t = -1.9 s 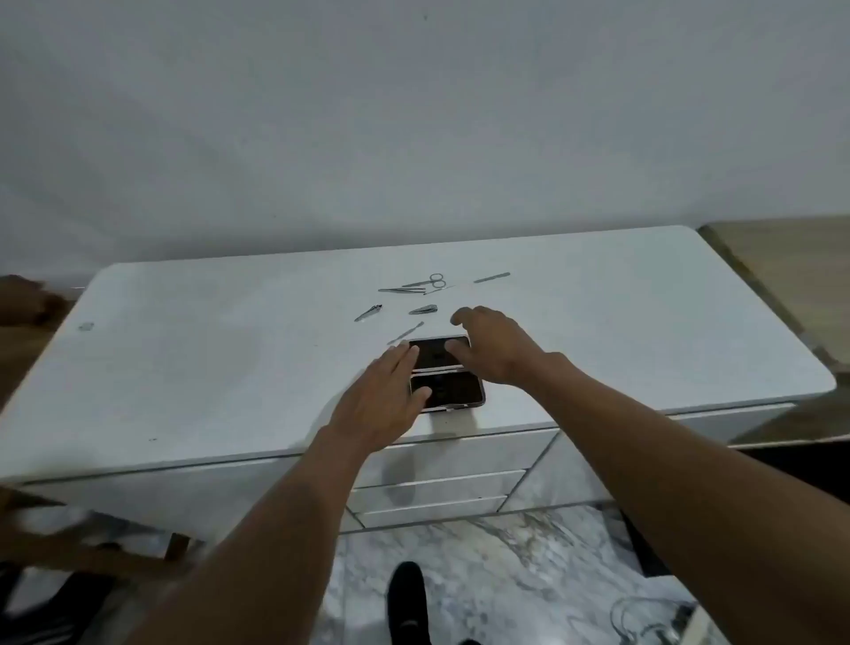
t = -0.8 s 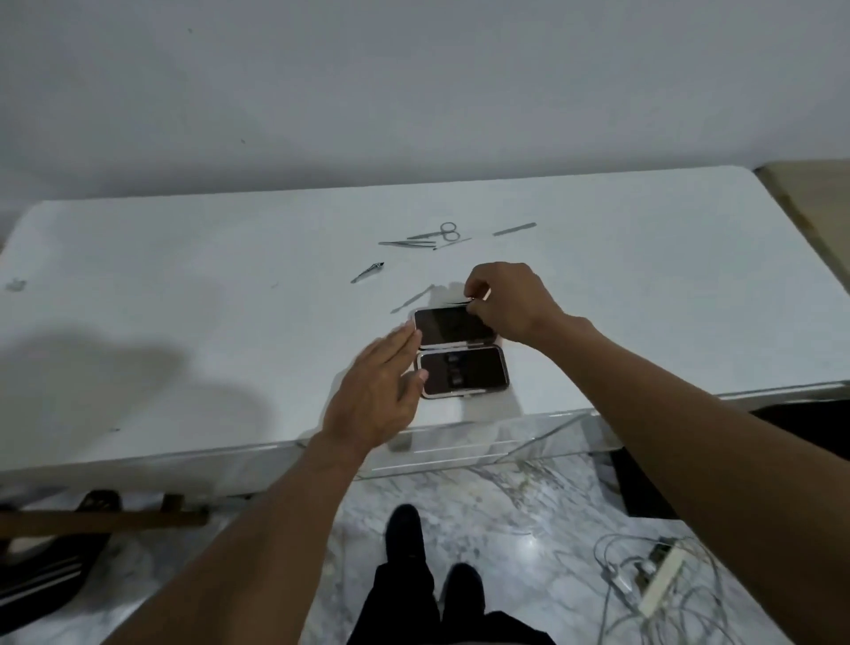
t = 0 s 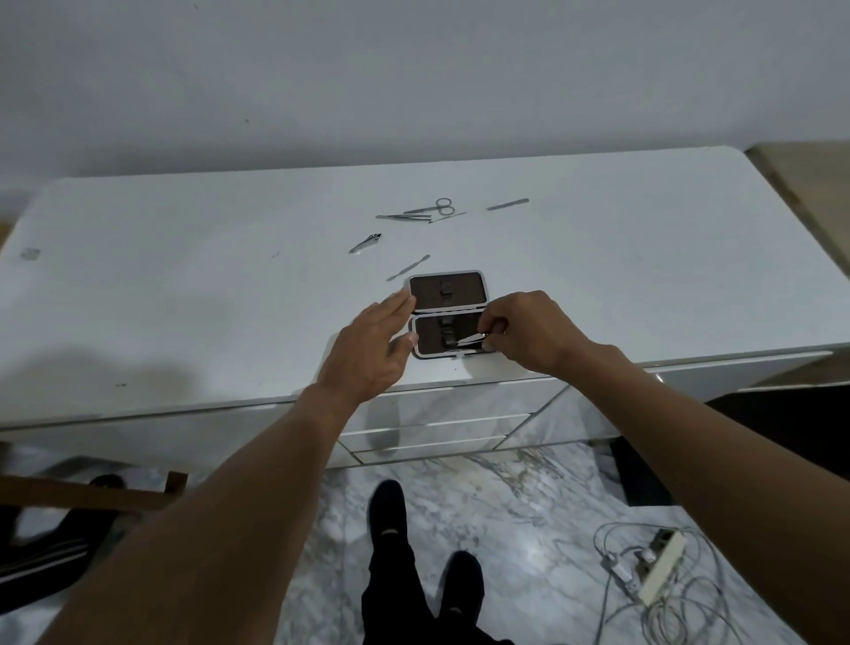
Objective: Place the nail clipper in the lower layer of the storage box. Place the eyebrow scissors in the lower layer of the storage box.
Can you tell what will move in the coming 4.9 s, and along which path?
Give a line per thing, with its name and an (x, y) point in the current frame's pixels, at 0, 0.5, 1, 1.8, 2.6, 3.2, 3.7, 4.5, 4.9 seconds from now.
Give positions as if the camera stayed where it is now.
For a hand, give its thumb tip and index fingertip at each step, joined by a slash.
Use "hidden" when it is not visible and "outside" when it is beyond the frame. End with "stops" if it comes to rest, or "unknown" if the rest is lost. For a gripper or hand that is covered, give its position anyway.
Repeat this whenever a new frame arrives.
straight-edge silver nail clipper: (471, 339) (468, 338) (458, 339) (445, 340) stops
slanted silver nail clipper: (365, 243) (365, 243) (365, 243) (365, 243) (365, 243) (375, 244) (457, 296) (472, 322) (467, 319)
right hand: (489, 341)/(483, 331) (483, 336)/(475, 332) (477, 339)/(471, 333) (467, 337)/(462, 327) (392, 233)/(381, 219) (392, 239)/(384, 240) (472, 303)/(466, 292) (492, 322)/(484, 315) (481, 320)/(476, 315)

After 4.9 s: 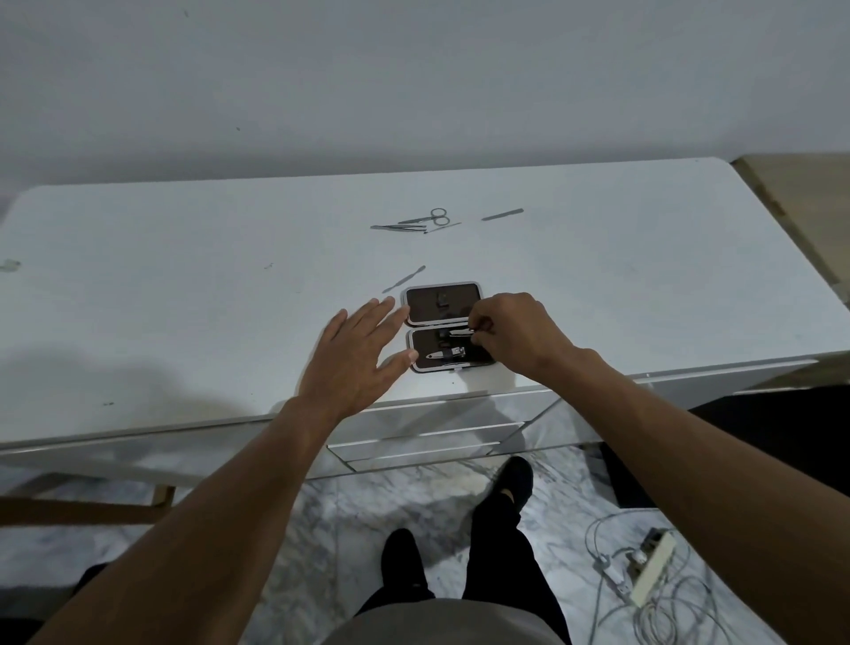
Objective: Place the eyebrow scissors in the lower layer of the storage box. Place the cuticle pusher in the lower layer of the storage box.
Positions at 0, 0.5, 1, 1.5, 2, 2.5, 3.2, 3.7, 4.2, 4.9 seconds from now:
slanted silver nail clipper: (464, 332) (445, 334) stops
small silver scissors: (429, 218) (429, 218) (429, 218) (429, 218) (429, 218) (429, 214) (433, 205) (470, 325) (484, 342) (482, 342)
right hand: (478, 333)/(473, 328) (462, 330)/(456, 328) (460, 333)/(453, 328) (465, 334)/(455, 327) (464, 287)/(456, 285) (458, 205)/(449, 209) (459, 208)/(463, 205) (494, 320)/(493, 322) (512, 329)/(513, 331) (507, 327)/(507, 323)

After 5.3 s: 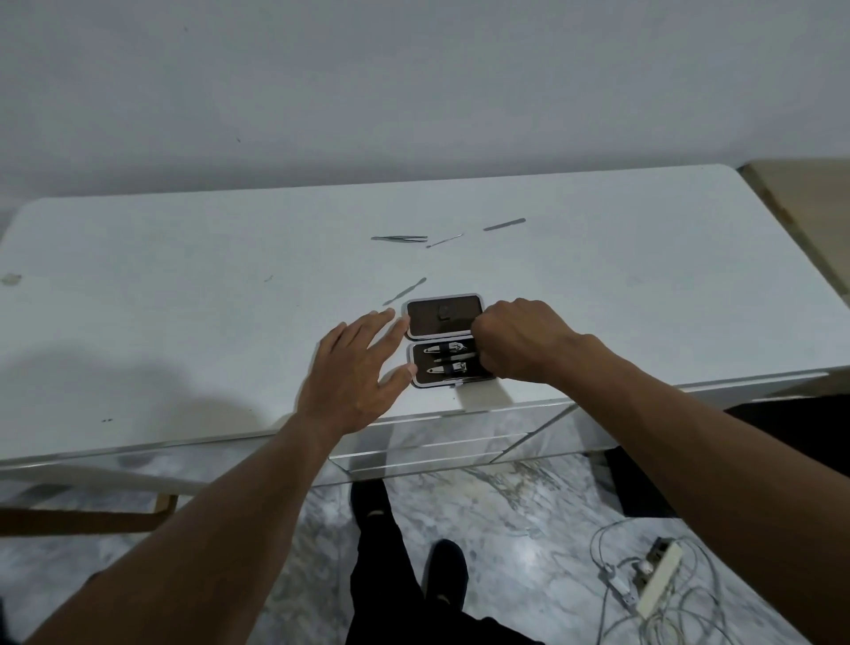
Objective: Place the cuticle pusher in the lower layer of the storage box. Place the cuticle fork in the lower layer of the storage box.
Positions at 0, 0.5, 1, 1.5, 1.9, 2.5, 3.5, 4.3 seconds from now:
silver tweezers: (400, 238) (400, 238) (400, 238) (400, 238) (400, 238) (392, 237) (475, 317) (455, 316)
right hand: (491, 341)/(491, 336) (485, 348)/(487, 350) (483, 348)/(484, 355) (480, 336)/(477, 344) (451, 283)/(448, 291) (418, 234)/(409, 232) (502, 308)/(495, 312) (476, 304)/(469, 310)

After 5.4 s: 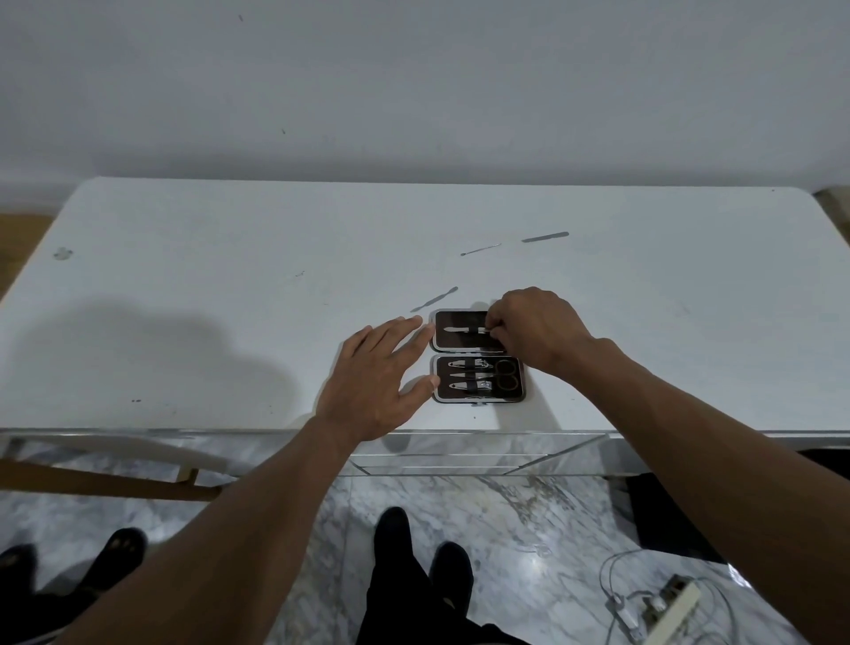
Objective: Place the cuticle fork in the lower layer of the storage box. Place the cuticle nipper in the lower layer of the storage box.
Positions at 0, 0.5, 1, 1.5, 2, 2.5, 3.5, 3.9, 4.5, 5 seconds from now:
flat metal nail file: (545, 237) (545, 237) (545, 237) (545, 237) (545, 237) (527, 241) (526, 255) (522, 262) (518, 264) (515, 265)
right hand: (501, 325)/(492, 329) (493, 329)/(482, 327) (492, 328)/(483, 330) (494, 332)/(489, 336) (535, 279)/(536, 276) (549, 254)/(539, 243) (541, 260)/(535, 257) (535, 262)/(533, 257) (536, 263)/(536, 253) (520, 275)/(524, 272)

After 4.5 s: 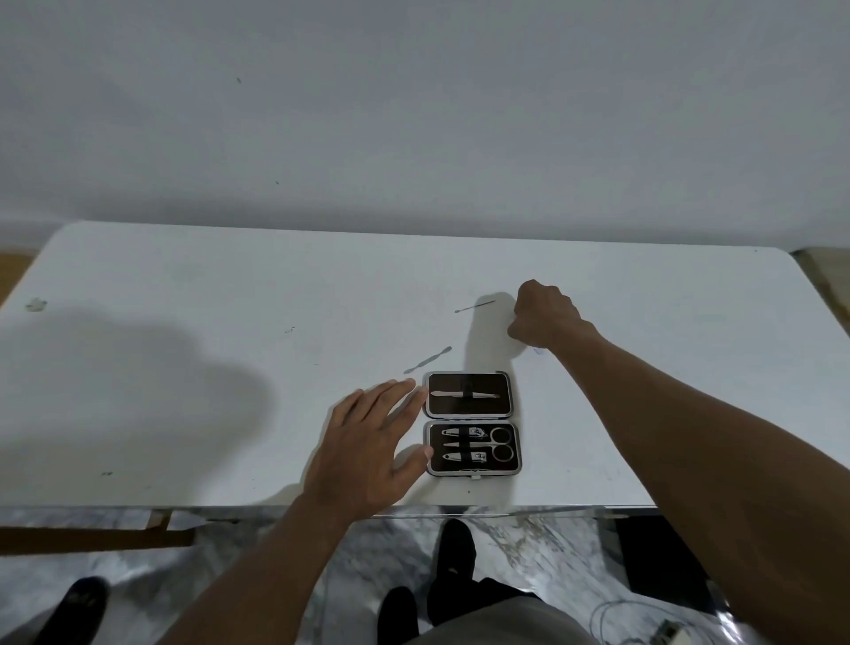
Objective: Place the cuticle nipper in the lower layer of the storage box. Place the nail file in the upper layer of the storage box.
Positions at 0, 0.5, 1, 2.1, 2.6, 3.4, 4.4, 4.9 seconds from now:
flat metal nail file: (511, 322) (508, 324) (499, 392) (497, 409) stops
right hand: (530, 326)/(530, 318) (514, 336)/(518, 332) (521, 387)/(521, 381) (529, 404)/(509, 397) (528, 402)/(506, 398) (525, 397)/(506, 397) (540, 398)/(512, 395) (529, 396)/(510, 398)

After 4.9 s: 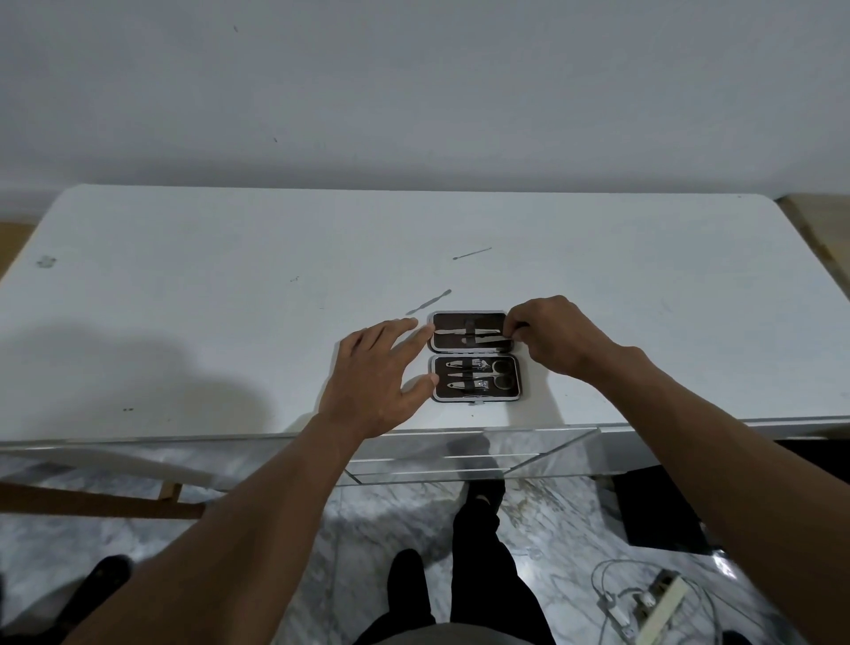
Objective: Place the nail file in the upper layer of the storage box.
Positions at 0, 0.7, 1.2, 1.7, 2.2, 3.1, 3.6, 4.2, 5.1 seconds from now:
flat metal nail file: (493, 339) (486, 339) (485, 340) (491, 338) (486, 340) (505, 334) (499, 334) (477, 328) (494, 339)
right hand: (527, 328)/(509, 333) (533, 331)/(503, 330) (530, 331)/(500, 330) (525, 326)/(502, 332) (520, 331)/(490, 336) (539, 325)/(523, 329) (534, 323)/(514, 330) (505, 305)/(491, 307) (538, 333)/(524, 337)

